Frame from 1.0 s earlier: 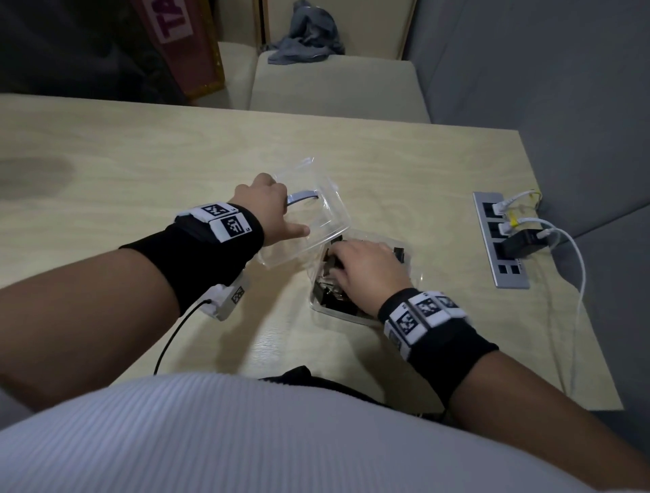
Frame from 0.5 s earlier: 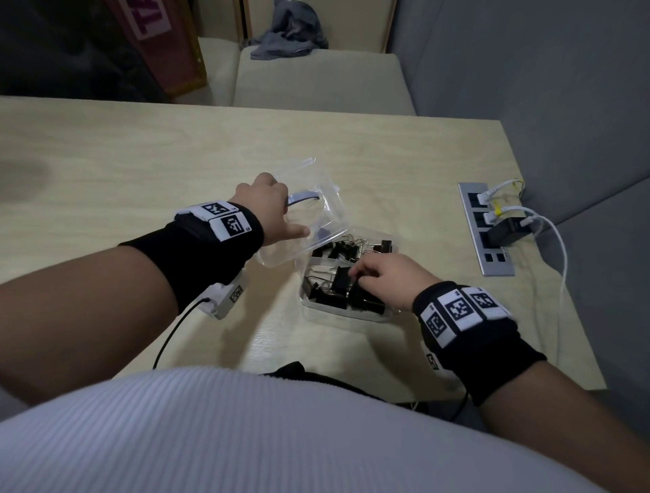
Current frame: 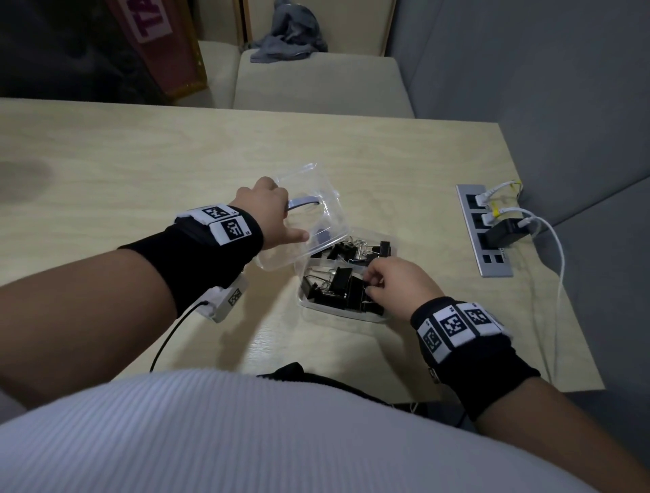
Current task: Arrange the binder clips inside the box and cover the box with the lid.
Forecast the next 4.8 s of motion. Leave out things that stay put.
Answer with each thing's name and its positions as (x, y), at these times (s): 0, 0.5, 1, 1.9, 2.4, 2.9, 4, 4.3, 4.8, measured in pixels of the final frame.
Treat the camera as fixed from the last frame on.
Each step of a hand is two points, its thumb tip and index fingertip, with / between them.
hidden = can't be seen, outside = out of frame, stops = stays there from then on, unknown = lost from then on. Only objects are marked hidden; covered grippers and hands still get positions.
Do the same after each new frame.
clear plastic lid with blue handle: (300, 215) (356, 273) (354, 272) (349, 267) (348, 267) (347, 262) (343, 254) (351, 259) (336, 228)
left hand: (308, 238)/(280, 220) (350, 300)/(343, 259) (351, 299)/(345, 256) (322, 252)/(315, 245) (321, 251)/(320, 243) (322, 242)/(321, 239) (313, 230)/(309, 225) (325, 247)/(321, 242) (302, 220)/(296, 219)
right hand: (372, 284)/(363, 280) (410, 253)/(407, 259) (402, 271)/(407, 262) (398, 308)/(405, 298) (395, 301)/(399, 299) (394, 297)/(390, 293) (392, 276)/(391, 280) (405, 257)/(403, 271) (405, 263)/(400, 259)

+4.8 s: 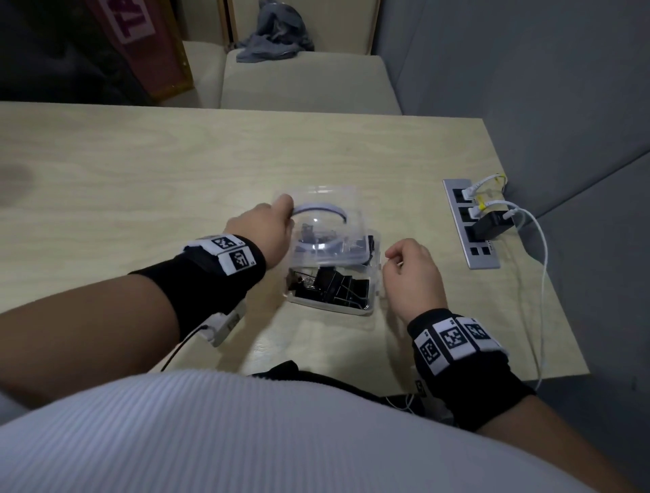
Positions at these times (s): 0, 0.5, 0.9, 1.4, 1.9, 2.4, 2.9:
clear plastic lid with blue handle: (325, 225) (304, 212) (307, 206) (309, 205) (320, 217) (335, 262) (332, 263)
large black binder clip: (352, 290) (328, 282) (357, 260) (355, 259) (349, 291) hidden hidden
left hand: (291, 217)/(285, 216) (269, 205)/(260, 203) (270, 199)/(262, 197) (271, 198)/(263, 196) (283, 208)/(276, 205) (303, 251)/(306, 236) (300, 246)/(298, 236)
right hand: (393, 257)/(389, 253) (323, 293)/(330, 281) (368, 262)/(359, 249) (360, 261)/(367, 267) (375, 270)/(383, 285) (377, 260)/(382, 260) (373, 265)/(388, 255)

